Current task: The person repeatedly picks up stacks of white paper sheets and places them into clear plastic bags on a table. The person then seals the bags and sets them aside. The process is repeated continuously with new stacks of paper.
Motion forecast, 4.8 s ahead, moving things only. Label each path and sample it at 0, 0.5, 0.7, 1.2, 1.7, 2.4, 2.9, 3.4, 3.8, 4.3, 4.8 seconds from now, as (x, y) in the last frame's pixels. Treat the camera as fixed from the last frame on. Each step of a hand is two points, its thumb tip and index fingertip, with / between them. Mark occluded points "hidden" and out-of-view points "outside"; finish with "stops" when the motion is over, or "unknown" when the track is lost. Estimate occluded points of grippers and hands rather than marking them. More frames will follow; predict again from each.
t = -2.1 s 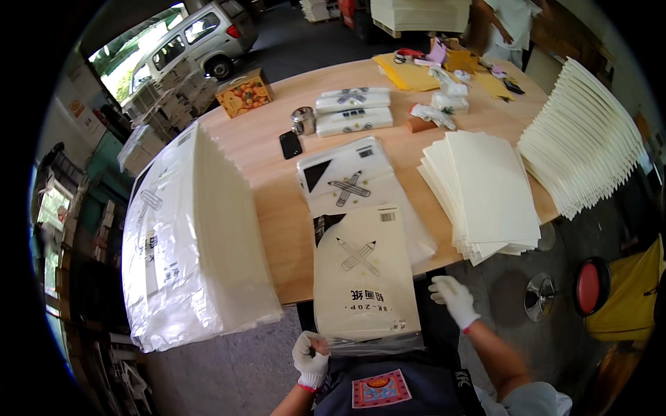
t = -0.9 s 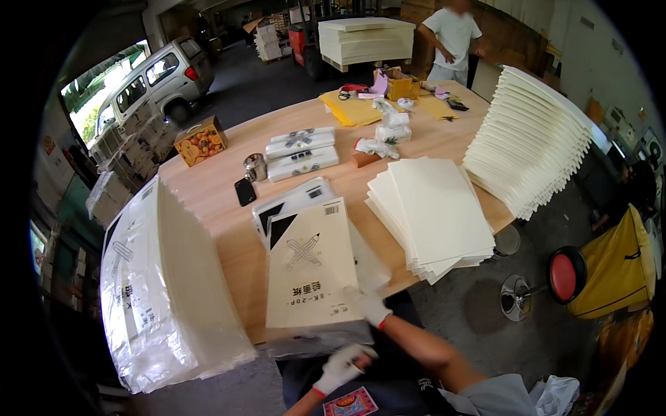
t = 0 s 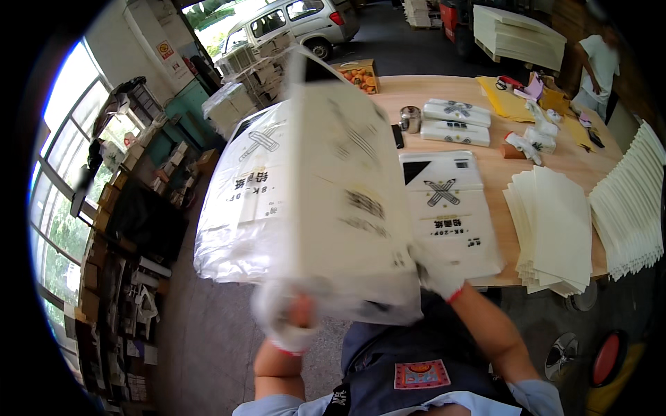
bagged pack of drawing paper: (349, 198) (267, 172) (262, 164) stops
printed clear plastic bag: (447, 213) (447, 213) (447, 213) (451, 215) (458, 216) (461, 218) (489, 265) (463, 228) (452, 229) (461, 239) (472, 218)
stack of white paper sheets: (560, 229) (560, 229) (560, 229) (560, 229) (560, 229) (560, 229) (560, 229) (559, 229) (537, 254) (512, 264) (469, 270)
left hand: (304, 282)/(305, 279) (235, 273)/(240, 272) (367, 298)/(368, 297) (449, 261)/(446, 260) (440, 215)/(443, 217) (435, 211)/(439, 202) (491, 337)/(512, 334) (473, 275)/(477, 274) (494, 261)/(498, 264) (484, 325)/(497, 284) (463, 276)/(476, 239)
right hand: (410, 243)/(398, 240) (358, 223)/(359, 243) (421, 297)/(416, 305) (519, 278)/(507, 279) (451, 246)/(450, 245) (476, 274)/(475, 279) (456, 259)/(458, 252) (527, 269)/(536, 264) (501, 295)/(508, 284) (501, 292)/(500, 286) (493, 305)/(499, 301)

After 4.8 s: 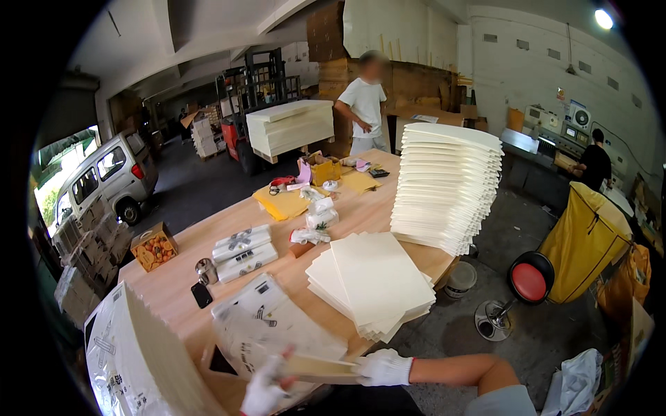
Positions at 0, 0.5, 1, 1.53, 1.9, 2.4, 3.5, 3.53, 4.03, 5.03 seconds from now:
printed clear plastic bag: (260, 348) (288, 352) (290, 375) (296, 382) (274, 370) (272, 372) (172, 367) (154, 369) (108, 376) (118, 365)
stack of white paper sheets: (317, 369) (307, 356) (304, 384) (302, 384) (279, 368) (273, 369) (168, 363) (151, 366) (112, 369) (118, 363)
printed clear plastic bag: (265, 312) (265, 312) (265, 312) (265, 312) (265, 312) (265, 312) (265, 312) (265, 312) (265, 312) (274, 335)
left hand: (300, 385)/(291, 352) (346, 383)/(352, 375) outside/(329, 413) outside outside outside outside outside outside (288, 358)/(291, 362)
right hand: (360, 378)/(363, 371) (318, 379)/(319, 375) (357, 381)/(353, 370) (371, 412)/(383, 408) (351, 378)/(351, 382) (316, 389)/(314, 391) (264, 381)/(261, 388) (245, 373)/(244, 382) (211, 394)/(225, 406) (292, 366)/(289, 368)

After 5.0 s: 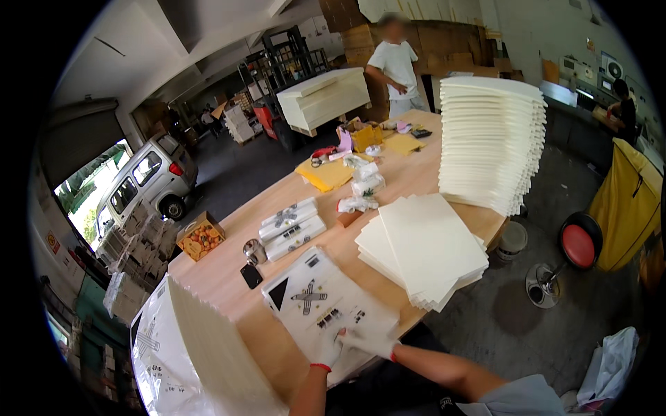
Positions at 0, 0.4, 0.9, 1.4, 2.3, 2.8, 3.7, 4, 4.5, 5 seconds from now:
printed clear plastic bag: (325, 309) (320, 324) (333, 342) (322, 332) (320, 335) (268, 351) (315, 351) (331, 347) (338, 369) (330, 349)
stack of white paper sheets: (432, 244) (432, 244) (432, 244) (436, 244) (396, 312) (359, 346) (344, 356) (352, 360) (349, 367) (332, 345)
left hand: (341, 329)/(344, 333) (313, 313)/(308, 300) (410, 366)/(417, 351) (376, 329)/(378, 322) (415, 356)/(399, 326) (346, 360)/(346, 336) (384, 381)/(384, 374) (337, 402)/(334, 406) outside outside/(292, 414)
right hand: (345, 338)/(342, 340) (391, 337)/(397, 344) (369, 354)/(371, 351) (419, 290)/(426, 281) (408, 330)/(406, 321) (391, 347)/(390, 341) (395, 352)/(389, 340) (407, 360)/(412, 357) (416, 403)/(425, 407) (380, 348)/(374, 346)

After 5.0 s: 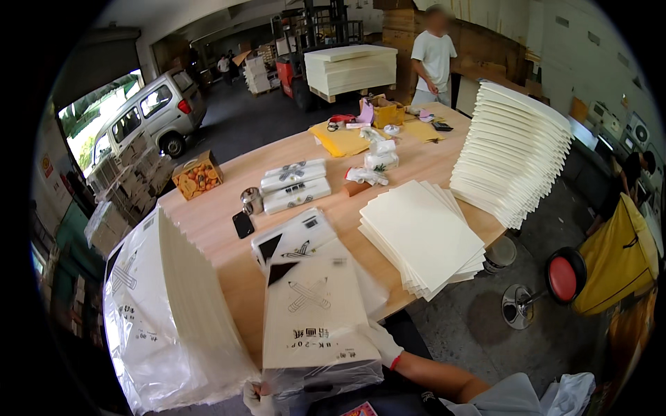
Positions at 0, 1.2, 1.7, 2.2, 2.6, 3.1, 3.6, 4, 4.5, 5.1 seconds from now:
printed clear plastic bag: (314, 317) (323, 306) (144, 309) (133, 299) stops
stack of white paper sheets: (314, 313) (323, 302) (140, 303) (134, 295) stops
printed clear plastic bag: (300, 239) (300, 239) (300, 239) (300, 239) (310, 280) (317, 277) (341, 286) (340, 287) (337, 281) (321, 317)
stack of white paper sheets: (425, 234) (425, 234) (425, 234) (425, 234) (425, 234) (425, 234) (425, 234) (425, 234) (419, 241) (403, 282)
left hand: (265, 387)/(259, 380) (297, 359)/(297, 354) (111, 388)/(127, 399) (236, 388)/(233, 385) (342, 316)/(336, 316) (317, 291)/(317, 288) (384, 316)/(393, 307) (360, 322)/(363, 319) (392, 293)/(394, 288) (405, 340)/(399, 305)
right hand: (360, 326)/(353, 322) (392, 331)/(388, 337) (225, 306)/(226, 313) (282, 391)/(288, 379) (359, 376)/(366, 370) (333, 289)/(327, 305) (344, 299)/(351, 301) (372, 330)/(371, 326) (416, 304)/(419, 298) (407, 307)/(406, 307)

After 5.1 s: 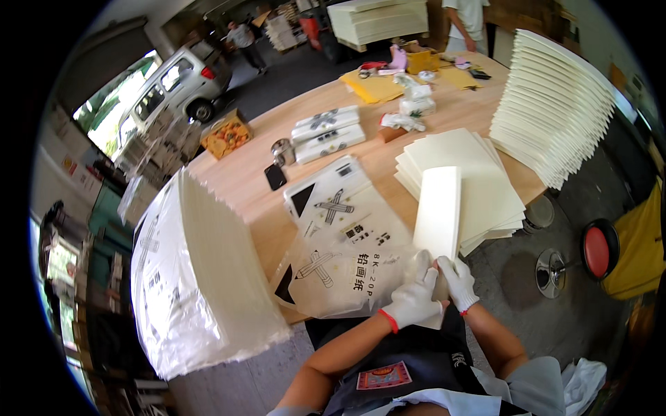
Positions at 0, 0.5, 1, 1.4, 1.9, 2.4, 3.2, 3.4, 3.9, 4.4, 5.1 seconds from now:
printed clear plastic bag: (343, 272) (302, 270) (338, 234) (341, 271) (364, 301) (342, 281) (360, 254) (362, 257) (213, 257) (156, 280) (156, 267)
stack of white paper sheets: (437, 234) (381, 276) (372, 248) (354, 281) (368, 299) (343, 277) (361, 250) (362, 252) (219, 248) (159, 272) (159, 263)
left hand: (436, 298)/(431, 259) (368, 295)/(362, 255) (403, 289)/(410, 278) (387, 316)/(388, 307) (354, 378)/(347, 380) (298, 348)/(295, 353) (308, 320)/(310, 321) (334, 318)/(328, 310) (215, 365)/(214, 376) (149, 338)/(141, 326) (350, 319)/(346, 312)
right hand: (440, 262)/(438, 261) (406, 288)/(414, 276) (374, 277)/(370, 263) (398, 311)/(402, 292) (435, 351)/(446, 349) (389, 292)/(384, 287) (415, 320)/(412, 321) (425, 290)/(424, 294) (308, 255)/(297, 257) (186, 268)/(199, 252) (380, 333)/(377, 328)

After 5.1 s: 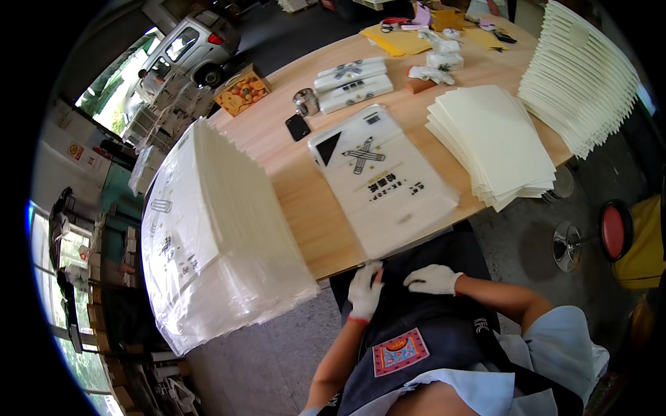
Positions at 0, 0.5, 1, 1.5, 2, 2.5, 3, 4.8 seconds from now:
printed clear plastic bag: (378, 179) (387, 175) (391, 178) (434, 190) (412, 174) (381, 174) (394, 197) (385, 161)
stack of white paper sheets: (496, 140) (496, 140) (496, 140) (496, 140) (500, 136) (459, 198) (462, 196) (418, 198)
left hand: (380, 272)/(376, 266) (397, 209)/(396, 211) (375, 172)/(372, 150) (461, 249)/(473, 238) (456, 206)/(457, 192) (427, 215)/(429, 209) (471, 239)/(465, 203) (439, 234)/(453, 222)
right hand: (411, 288)/(407, 284) (421, 247)/(419, 244) (425, 212)/(428, 223) (417, 234)/(415, 232) (496, 191)/(499, 186) (497, 218)/(493, 212) (468, 217)/(467, 220) (436, 211)/(429, 198)

